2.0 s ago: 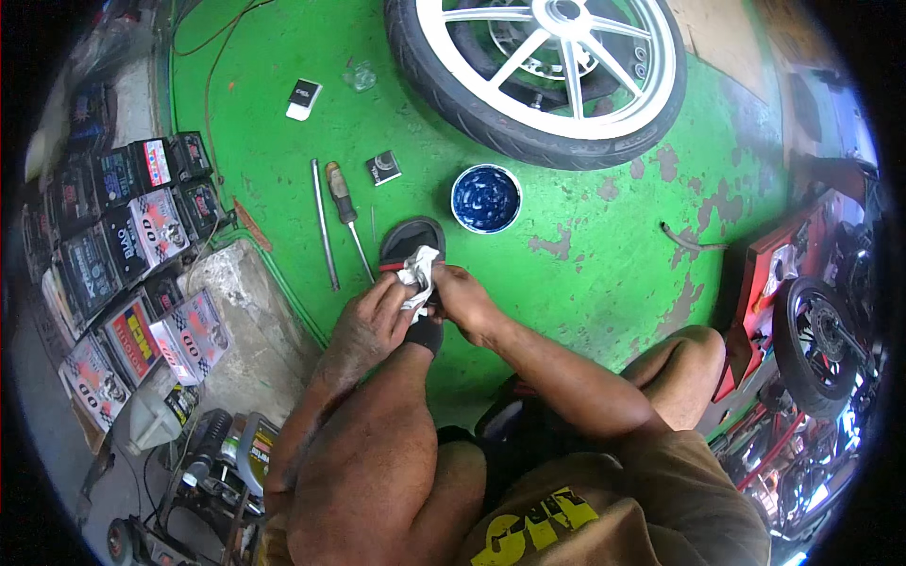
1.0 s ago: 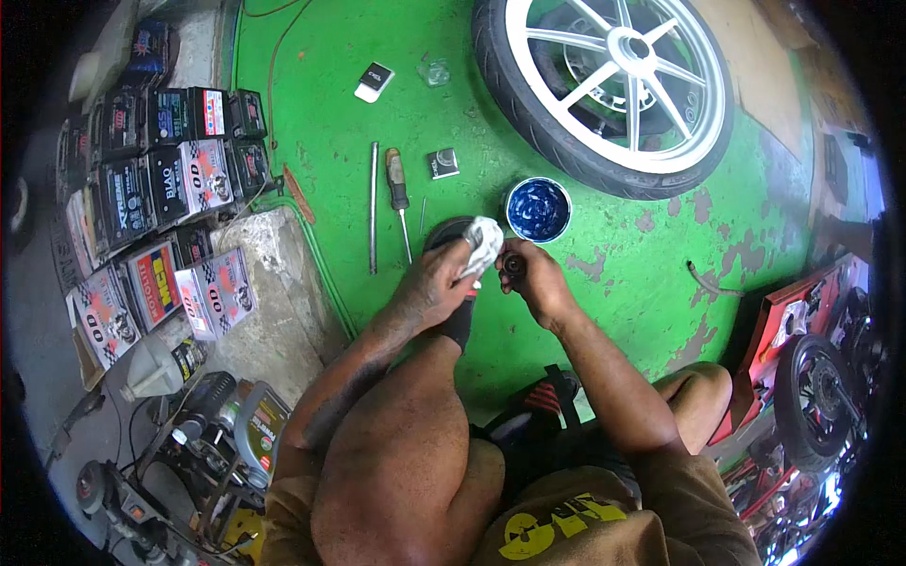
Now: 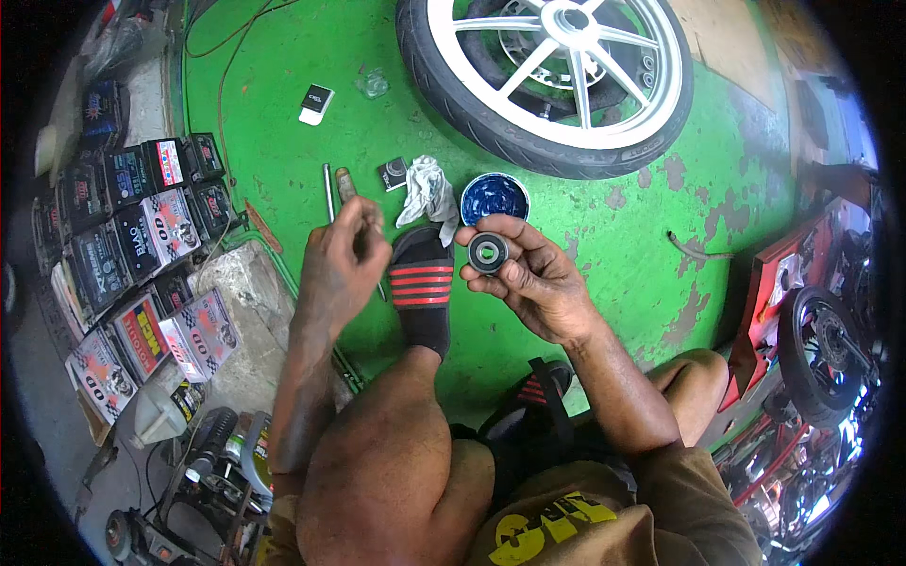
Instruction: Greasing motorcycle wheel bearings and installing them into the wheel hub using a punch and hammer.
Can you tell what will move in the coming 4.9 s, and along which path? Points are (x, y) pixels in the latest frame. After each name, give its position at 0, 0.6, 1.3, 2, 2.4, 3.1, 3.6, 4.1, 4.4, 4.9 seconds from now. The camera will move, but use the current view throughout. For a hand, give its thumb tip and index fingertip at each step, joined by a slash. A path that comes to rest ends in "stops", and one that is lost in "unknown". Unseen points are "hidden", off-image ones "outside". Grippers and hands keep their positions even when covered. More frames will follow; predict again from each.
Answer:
steel ball bearing: (487, 252) (489, 242) (465, 255) (459, 239) (468, 241) (470, 245) (456, 252) (472, 250) (507, 247) (563, 248)
thin metal pick: hidden (472, 261) (448, 262) (446, 248) (454, 256) (455, 255) (438, 260) (376, 214) hidden hidden
bearing seal ring: hidden hidden hidden hidden hidden hidden (454, 251) (385, 214) (389, 200) (389, 200)
left hand: (383, 235)/(379, 225) (434, 292)/(452, 257) (433, 262)/(438, 252) (436, 248)/(435, 251) (435, 254)/(440, 268) (436, 261)/(432, 248) (456, 268)/(441, 261) (395, 214)/(379, 217) (381, 220)/(358, 205) (477, 253)/(487, 210)
right hand: (512, 264)/(481, 218) (499, 269)/(486, 209) (484, 268)/(451, 232) (479, 237)/(451, 220) (477, 254)/(461, 217) (480, 258)/(462, 221) (471, 250)/(446, 239) (485, 245)/(466, 236) (526, 246)/(501, 230) (578, 261)/(563, 228)

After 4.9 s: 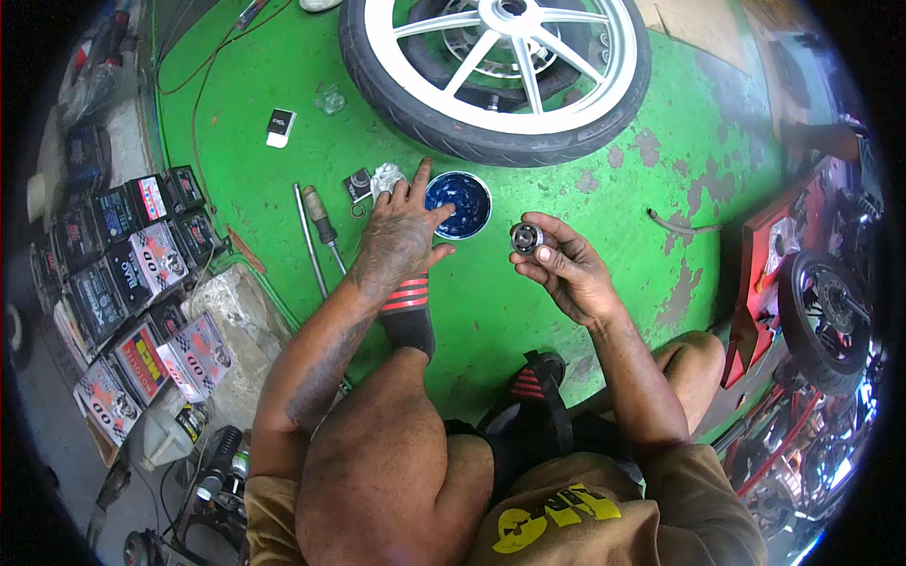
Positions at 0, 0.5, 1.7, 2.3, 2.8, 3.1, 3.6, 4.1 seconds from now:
steel ball bearing: (525, 238) (532, 235) (476, 228) (476, 210) (451, 224) (450, 224) (432, 244) (436, 230)
left hand: (445, 253)/(451, 209) (442, 256)/(442, 219) (465, 333)/(459, 214) (426, 298)/(444, 217) (449, 326)/(433, 205) (429, 325)/(426, 229) (408, 309)/(418, 219) (408, 325)/(422, 248)
right hand: (540, 249)/(524, 218) (549, 244)/(533, 210) (474, 262)/(485, 202) (470, 241)/(487, 183) (451, 259)/(463, 195) (449, 259)/(459, 196) (443, 276)/(435, 212) (443, 268)/(446, 203)

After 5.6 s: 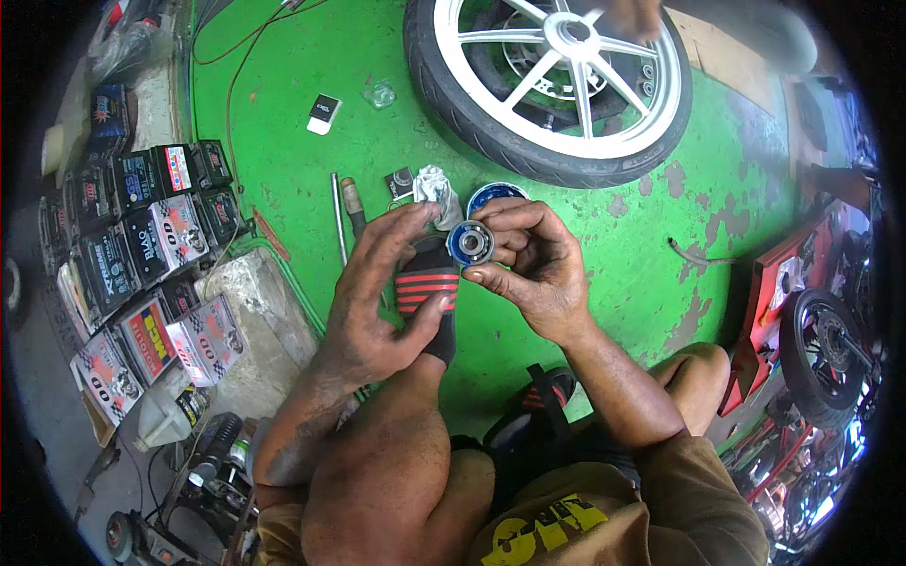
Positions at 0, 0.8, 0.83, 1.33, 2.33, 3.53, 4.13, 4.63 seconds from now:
steel ball bearing: (470, 242) (466, 267) (466, 267) (468, 266) (467, 238) (468, 288) (563, 293) (576, 279)
left hand: (443, 307)/(438, 214) (451, 286)/(440, 200) (451, 286)/(442, 203) (432, 297)/(431, 204) (430, 298)/(453, 239) (455, 315)/(451, 222) (515, 257)/(496, 200) (511, 249)/(487, 211)
right hand: (476, 277)/(491, 223) (491, 281)/(479, 240) (494, 279)/(480, 240) (492, 265)/(469, 241) (482, 260)/(476, 213) (498, 287)/(483, 263) (586, 299)/(565, 266) (597, 289)/(580, 255)

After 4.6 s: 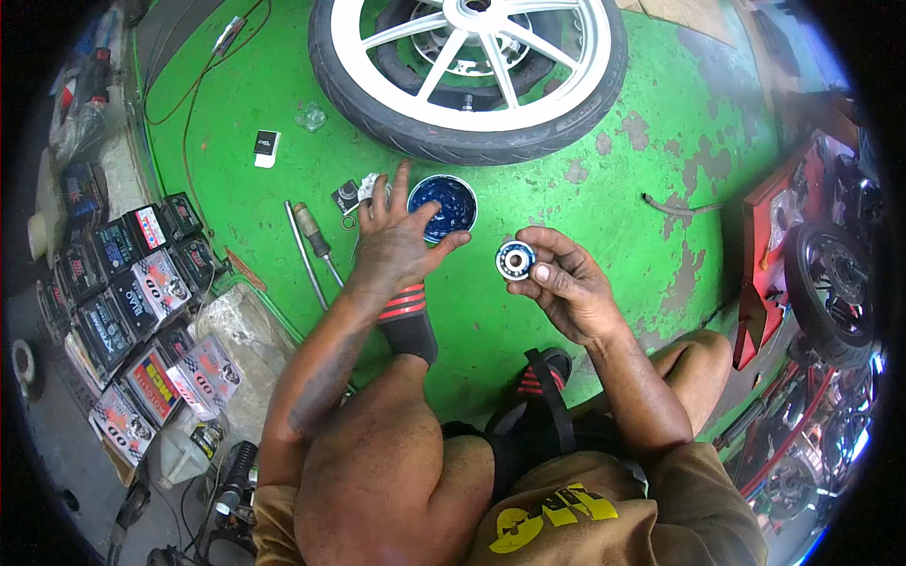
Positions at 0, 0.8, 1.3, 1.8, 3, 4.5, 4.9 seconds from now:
steel ball bearing: (515, 260) (467, 231) (461, 236) (463, 225) (447, 235) (405, 250) (435, 254)
left hand: (460, 240)/(431, 207) (428, 295)/(446, 218) (396, 278)/(435, 204) (389, 291)/(441, 230) (400, 296)/(416, 210) (415, 275)/(375, 190) (415, 295)/(388, 192)
right hand: (537, 268)/(518, 234) (479, 252)/(478, 208) (477, 246)/(470, 210) (480, 239)/(473, 202) (467, 248)/(458, 206) (428, 261)/(419, 221) (461, 254)/(444, 226)

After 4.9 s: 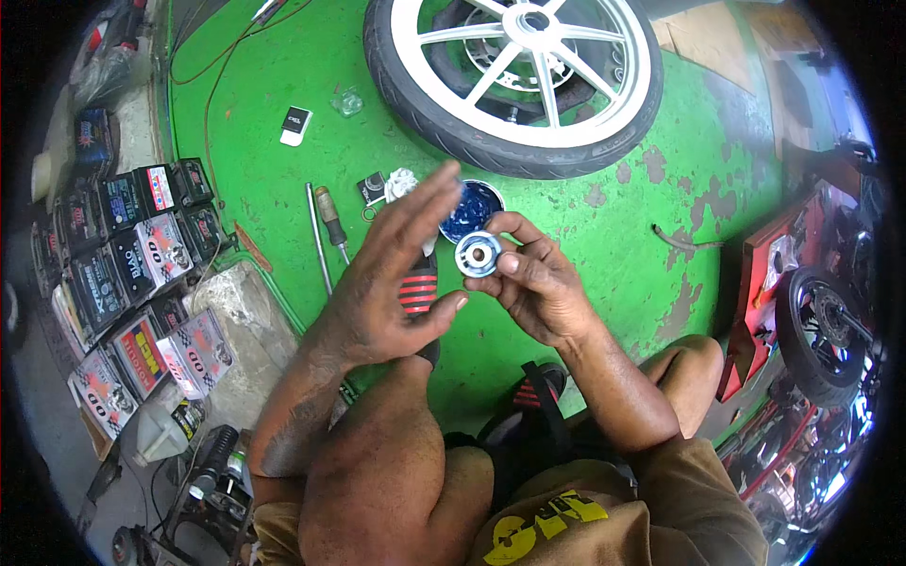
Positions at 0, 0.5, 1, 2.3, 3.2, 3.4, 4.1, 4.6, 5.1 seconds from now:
steel ball bearing: (478, 255) (596, 226) (538, 232) (496, 235) (480, 229) (487, 222) (471, 251) (461, 229) (540, 228)
left hand: (454, 292)/(453, 186) (490, 245)/(466, 203) (466, 295)/(478, 233) (447, 276)/(478, 195) (439, 285)/(473, 212) (417, 277)/(460, 225) (421, 297)/(467, 232) (420, 314)/(460, 256) (410, 251)/(451, 211)
right hand: (506, 257)/(489, 228) (617, 236)/(598, 204) (557, 244)/(548, 211) (524, 239)/(505, 206) (504, 237)/(488, 208) (512, 230)/(495, 201) (500, 251)/(471, 210) (486, 233)/(478, 203) (560, 234)/(554, 205)

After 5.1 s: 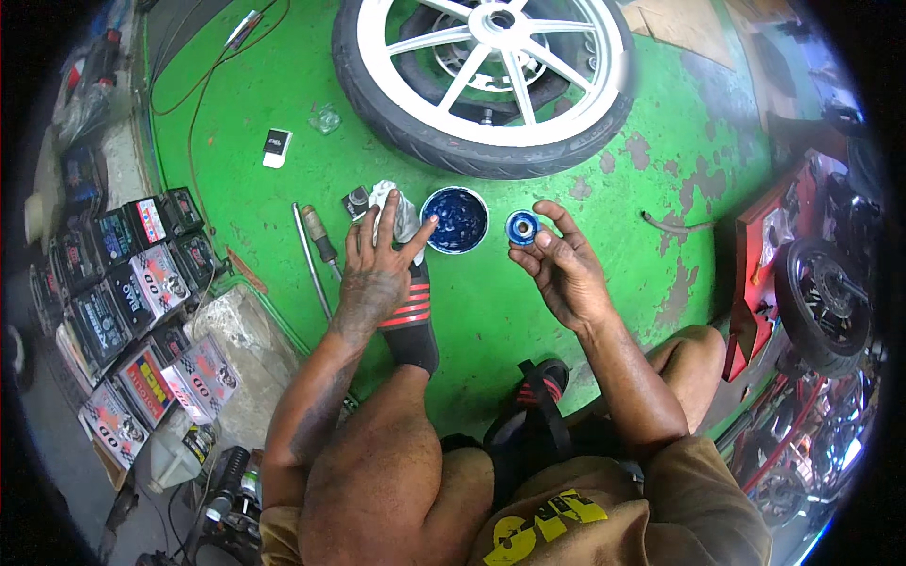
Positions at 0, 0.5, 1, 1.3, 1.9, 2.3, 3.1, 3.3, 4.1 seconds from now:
steel ball bearing: (522, 228) (509, 242) (514, 240) (507, 245) (491, 244) (490, 242) (506, 264) (508, 266) (466, 267)
crumpled white rag: (396, 209) (396, 209) (396, 209) (396, 209) (396, 209) (396, 209) (393, 212) (394, 235) (388, 251)
left hand: (398, 261)/(434, 218) (365, 270)/(390, 233) (373, 279)/(400, 241) (404, 287)/(408, 248) (395, 266)/(402, 233) (423, 274)/(440, 243) (393, 236)/(395, 224) (387, 256)/(385, 247) (391, 253)/(381, 253)
right hand: (541, 233)/(535, 204) (524, 249)/(516, 219) (529, 255)/(520, 223) (533, 255)/(516, 226) (510, 256)/(501, 224) (506, 271)/(499, 231) (526, 270)/(522, 241) (526, 271)/(522, 243) (486, 267)/(475, 241)

